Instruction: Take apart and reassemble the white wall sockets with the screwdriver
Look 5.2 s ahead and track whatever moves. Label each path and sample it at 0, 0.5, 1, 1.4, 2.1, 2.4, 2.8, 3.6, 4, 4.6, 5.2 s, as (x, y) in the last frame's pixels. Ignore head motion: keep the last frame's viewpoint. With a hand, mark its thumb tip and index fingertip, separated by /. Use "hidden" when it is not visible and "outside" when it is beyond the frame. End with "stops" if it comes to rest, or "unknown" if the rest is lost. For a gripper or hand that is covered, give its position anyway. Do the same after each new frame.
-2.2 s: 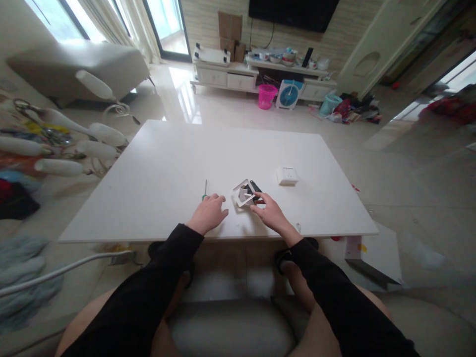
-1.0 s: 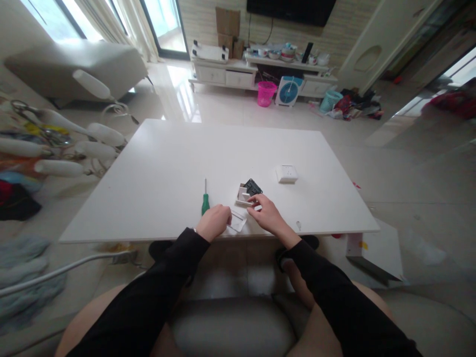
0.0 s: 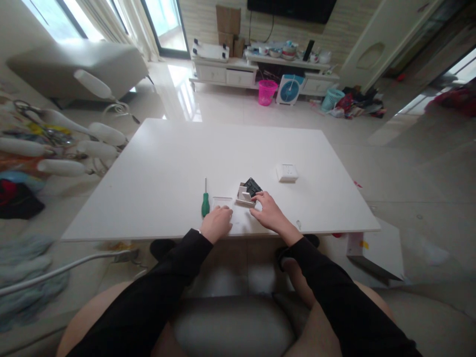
black socket module: (253, 187) (253, 187) (253, 194) (246, 202) (246, 203) (245, 203) (245, 203) (244, 203) (243, 204) (242, 193) (232, 187)
white socket back box: (245, 196) (246, 196) (246, 201) (243, 211) stops
small white socket cover insert: hidden hidden hidden hidden (239, 210) (227, 198) hidden hidden hidden hidden hidden
left hand: (227, 222)/(230, 221) (230, 226)/(229, 220) (234, 219)/(232, 211) (234, 221)/(238, 214) (236, 211)/(239, 213) (228, 199)/(229, 201) (214, 202)/(217, 208) (227, 210)/(227, 209) (230, 209)/(229, 208) (234, 197)/(233, 194) (228, 188)/(223, 185)
right hand: (251, 210)/(249, 202) (256, 213)/(255, 203) (256, 219)/(253, 213) (256, 219)/(253, 218) (253, 218)/(251, 218) (253, 218)/(252, 218) (253, 218)/(253, 218) (256, 209)/(252, 205) (258, 207)/(251, 208) (254, 194)/(258, 194) (251, 199)/(253, 196)

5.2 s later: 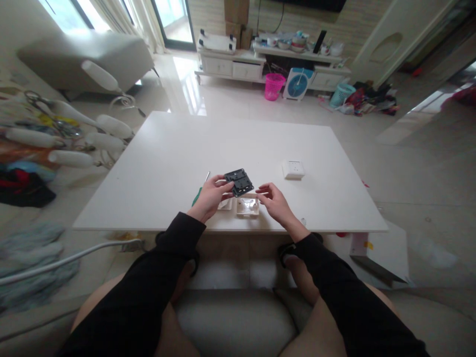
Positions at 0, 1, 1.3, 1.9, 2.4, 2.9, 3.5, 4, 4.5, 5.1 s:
black socket module: (239, 181) (223, 194) (227, 191) (220, 190) stops
white socket back box: (248, 206) (247, 205) (247, 204) (247, 195) (244, 187) (241, 191) (258, 187) (250, 202) stops
left hand: (234, 183)/(229, 179) (219, 199)/(212, 185) (228, 198)/(224, 187) (239, 199)/(240, 192) (232, 189)/(240, 191) (236, 194)/(236, 187) (231, 195)/(230, 187) (234, 194)/(232, 187) (233, 195)/(239, 193) (241, 200)/(244, 202)
right hand: (257, 195)/(259, 191) (257, 217)/(254, 210) (258, 211)/(255, 206) (257, 197)/(261, 195) (252, 196)/(256, 185) (252, 199)/(251, 189) (265, 190)/(273, 185) (258, 201)/(263, 195) (256, 203)/(260, 197) (248, 210)/(244, 212)

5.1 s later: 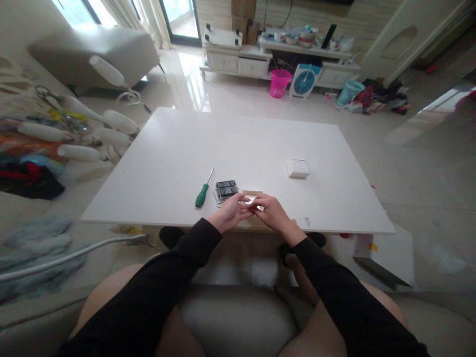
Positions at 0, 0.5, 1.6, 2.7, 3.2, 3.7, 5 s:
black socket module: (226, 188) (226, 188) (226, 188) (227, 190) (228, 189) (230, 191) (246, 177)
left hand: (244, 198)/(248, 200) (250, 203)/(251, 203) (246, 199)/(247, 202) (227, 193)/(221, 189) (227, 200)/(218, 179) (228, 204)/(222, 190) (221, 170)/(261, 187)
right hand: (252, 209)/(247, 210) (252, 213)/(248, 214) (274, 202)/(273, 201) (273, 194)/(273, 192) (267, 195)/(267, 193) (265, 195)/(265, 194) (254, 212)/(251, 214)

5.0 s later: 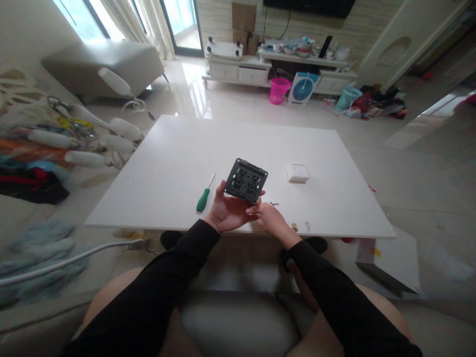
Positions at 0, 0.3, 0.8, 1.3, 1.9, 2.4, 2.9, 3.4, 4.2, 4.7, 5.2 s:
black socket module: (246, 181) (248, 184) (255, 188) (258, 191) (259, 195) (258, 196) (257, 196) (256, 195) (259, 192) (257, 188) (256, 189)
left hand: (222, 175)/(261, 191) (225, 176)/(261, 194) (235, 180)/(269, 198) (240, 182)/(268, 201) (249, 190)/(268, 200) (256, 192)/(268, 204) (255, 193)/(268, 205) (256, 192)/(269, 207) (261, 194)/(260, 195) (261, 195)/(249, 187) (259, 200)/(251, 186)
right hand: (255, 216)/(251, 218) (256, 205)/(253, 205) (274, 180)/(268, 191) (266, 187)/(267, 192) (257, 198)/(260, 190) (257, 197)/(260, 191) (255, 199)/(259, 190) (256, 198)/(260, 190) (266, 192)/(269, 187) (262, 191)/(269, 187) (264, 190)/(264, 190)

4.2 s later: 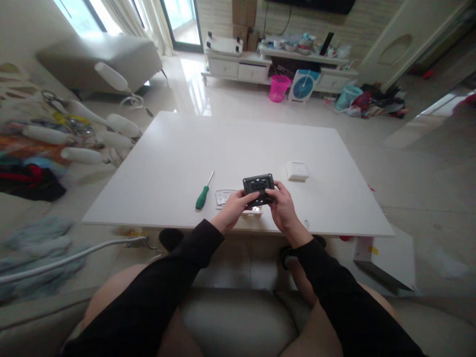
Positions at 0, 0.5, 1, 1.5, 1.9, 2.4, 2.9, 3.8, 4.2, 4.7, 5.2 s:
black socket module: (259, 189) (257, 186) (256, 187) (254, 195) (252, 196) (253, 195) (253, 194) (251, 204) stops
left hand: (261, 192)/(260, 193) (261, 193)/(249, 185) (259, 198)/(251, 183) (252, 201)/(244, 189) (248, 203)/(242, 192) (248, 201)/(244, 190) (244, 198)/(245, 190) (245, 220)/(248, 197) (243, 216)/(247, 194) stops
right hand: (266, 190)/(269, 185) (262, 189)/(269, 184) (264, 188)/(263, 188) (258, 199)/(257, 202) (255, 200)/(256, 202) (256, 199)/(263, 200) (260, 196)/(263, 195) (260, 205)/(261, 204) (261, 207)/(261, 202) (261, 203)/(262, 200) (259, 203)/(258, 200)

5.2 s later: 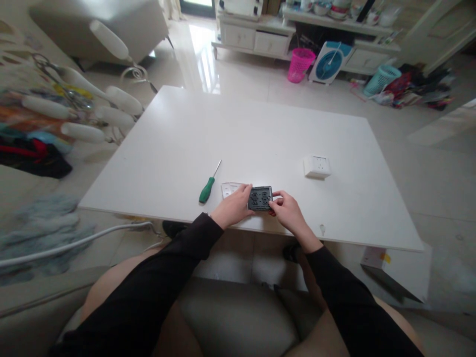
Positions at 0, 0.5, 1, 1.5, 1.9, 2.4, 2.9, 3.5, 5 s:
green-handled screwdriver: (210, 182) (210, 182) (210, 182) (210, 182) (210, 182) (212, 179) (215, 169) (227, 151) (243, 169)
small metal screw: hidden hidden hidden hidden hidden (290, 199) (292, 202) (290, 199) (278, 186)
left hand: (253, 213)/(256, 188) (252, 213)/(255, 192) (251, 213)/(256, 193) (252, 213)/(256, 193) (252, 213)/(256, 195) (216, 188)/(214, 176) (215, 178)/(211, 167) (219, 160)/(212, 161) (230, 158)/(226, 156)
right hand: (269, 202)/(269, 198) (271, 205)/(269, 198) (267, 214)/(264, 192) (265, 216)/(263, 194) (265, 216)/(263, 193) (286, 202)/(284, 192) (296, 205)/(290, 200) (293, 200)/(290, 203) (279, 186)/(287, 188)

